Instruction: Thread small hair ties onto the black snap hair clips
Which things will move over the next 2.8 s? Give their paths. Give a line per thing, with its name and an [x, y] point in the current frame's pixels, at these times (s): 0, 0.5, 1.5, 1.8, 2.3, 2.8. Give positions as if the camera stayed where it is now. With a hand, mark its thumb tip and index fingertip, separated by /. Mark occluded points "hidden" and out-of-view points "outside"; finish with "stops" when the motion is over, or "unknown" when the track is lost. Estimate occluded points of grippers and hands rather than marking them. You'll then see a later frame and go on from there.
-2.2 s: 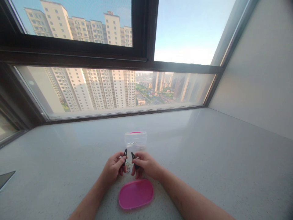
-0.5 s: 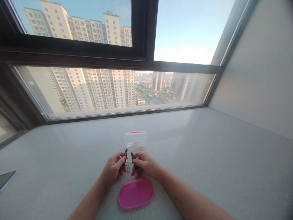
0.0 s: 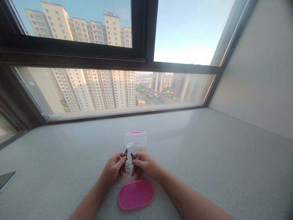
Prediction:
black snap hair clip: [134, 161] [134, 161] [135, 156] stops
right hand: [132, 162]/[131, 163] [131, 162]/[131, 163] [132, 162]/[133, 157] [132, 161]/[133, 158] [133, 160]/[133, 158] [136, 156]/[133, 156]

